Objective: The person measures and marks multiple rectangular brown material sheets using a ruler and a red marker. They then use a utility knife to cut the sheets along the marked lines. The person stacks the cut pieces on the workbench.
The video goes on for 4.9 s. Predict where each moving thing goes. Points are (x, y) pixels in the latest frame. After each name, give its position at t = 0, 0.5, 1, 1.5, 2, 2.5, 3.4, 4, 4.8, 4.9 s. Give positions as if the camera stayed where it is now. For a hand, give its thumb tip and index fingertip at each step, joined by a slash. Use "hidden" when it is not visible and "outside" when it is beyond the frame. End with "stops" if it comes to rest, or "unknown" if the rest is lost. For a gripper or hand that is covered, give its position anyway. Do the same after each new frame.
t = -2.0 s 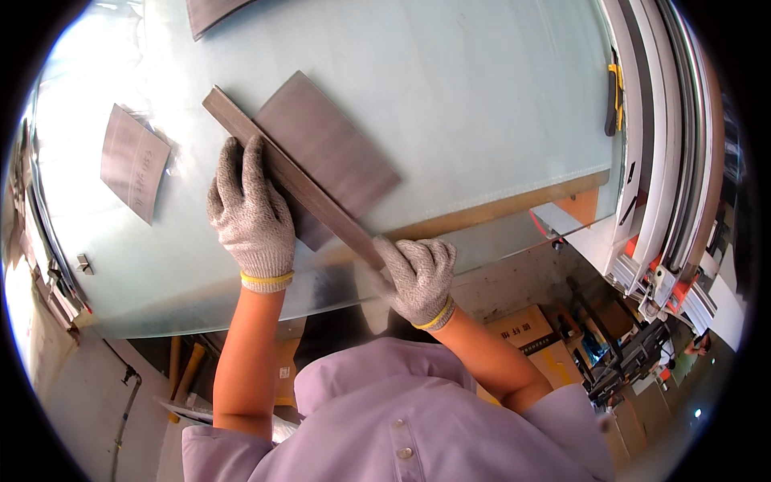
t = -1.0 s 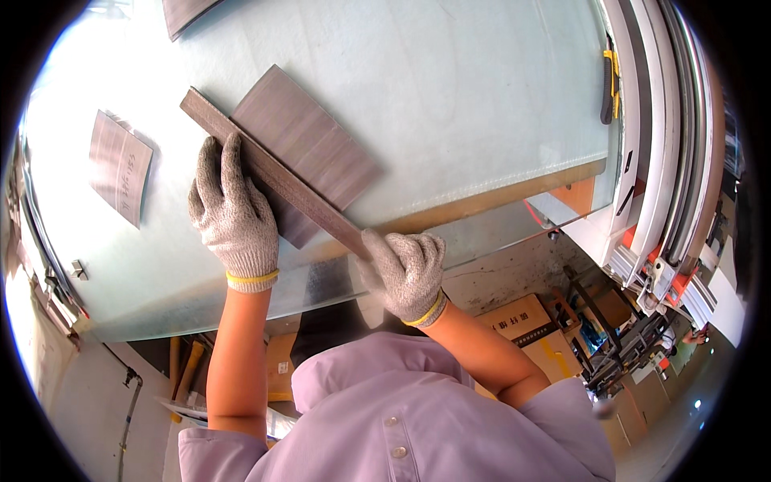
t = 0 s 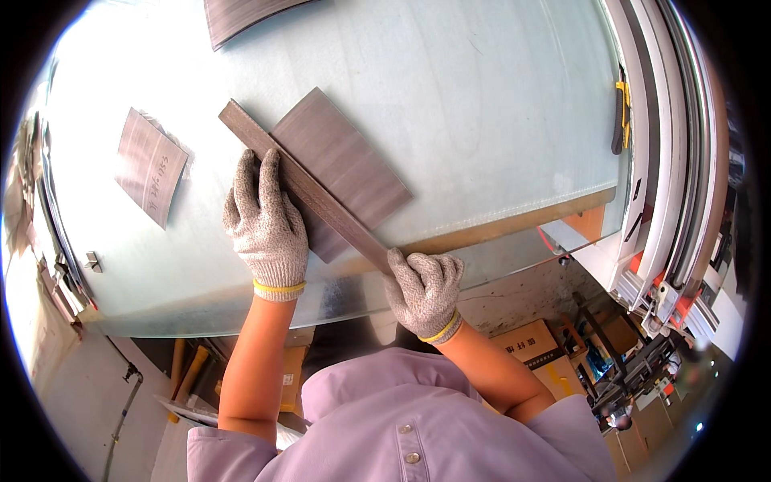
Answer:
yellow and black utility knife: (620, 113) (620, 113) (620, 113) (620, 113) (615, 106) (538, 92) (335, 134) (338, 137) (366, 221) (384, 240)
left hand: (268, 193)/(269, 150) (270, 193)/(271, 148) (311, 197)/(274, 149) (323, 218)/(263, 144) (315, 212)/(262, 142) (330, 202)/(276, 130) (335, 198)/(285, 129) (343, 201)/(285, 128) (329, 199)/(282, 133) (330, 201)/(282, 133)
right hand: (388, 277)/(393, 248) (388, 276)/(393, 248) (390, 271)/(392, 246) (380, 270)/(382, 241) (592, 125)/(619, 120) (524, 118)/(526, 102) (354, 116)/(361, 149) (341, 155)/(343, 114) (390, 228)/(360, 182) (404, 248)/(379, 201)

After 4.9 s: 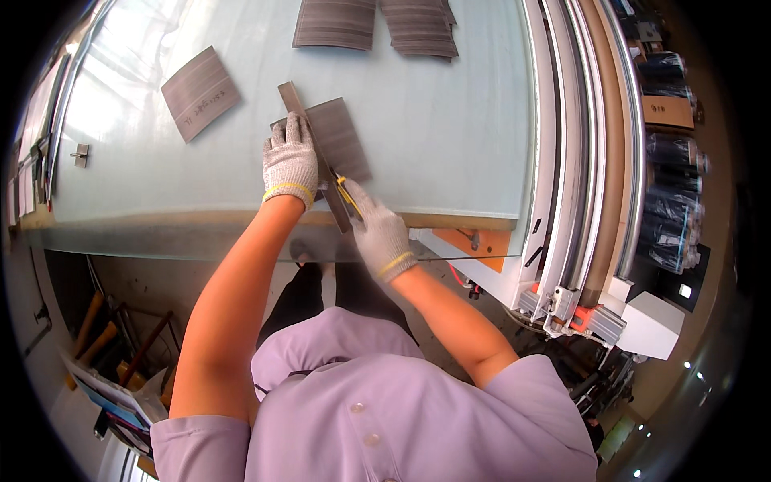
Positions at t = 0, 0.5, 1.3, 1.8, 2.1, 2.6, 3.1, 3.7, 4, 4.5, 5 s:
yellow and black utility knife: (349, 199) (375, 223) (290, 222) (194, 221) (194, 261) (270, 322) (261, 375) (237, 339) (275, 259) (358, 206) (363, 190)
small metal bracket: (81, 154) (81, 154) (81, 154) (97, 193) (161, 277) (247, 334) (242, 438) (206, 451) (199, 278) (167, 232) (142, 184)
left hand: (310, 179)/(300, 120) (315, 185)/(298, 119) (127, 142)/(118, 119) (105, 188)/(104, 185) (165, 261)/(177, 259) (241, 299)/(255, 309) (225, 421)/(232, 411) (201, 442)/(210, 446) (210, 265)/(197, 264) (173, 159)/(154, 146) (311, 169)/(297, 117)
right hand: (355, 221)/(350, 179) (375, 237)/(379, 202) (306, 214)/(307, 214) (205, 226)/(236, 233) (205, 263)/(239, 257) (278, 313)/(310, 299) (271, 365)/(283, 348) (267, 335)/(243, 313) (296, 268)/(281, 235) (362, 226)/(358, 201) (362, 209)/(358, 189)

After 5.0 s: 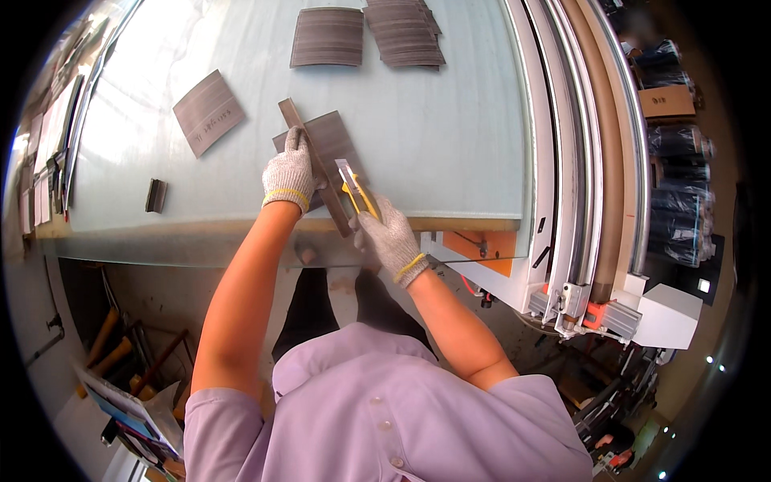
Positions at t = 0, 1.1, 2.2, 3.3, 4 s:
yellow and black utility knife: (358, 194) (340, 190) (332, 167) (362, 230) (350, 210)
left hand: (314, 181)/(298, 134) (311, 194)/(294, 130) (312, 188)/(297, 131) (321, 202)/(297, 133) (315, 198)/(296, 134)
right hand: (360, 214)/(356, 197) (353, 211)/(341, 173) (341, 184)/(330, 149) (373, 252)/(365, 218) (362, 236)/(353, 196)

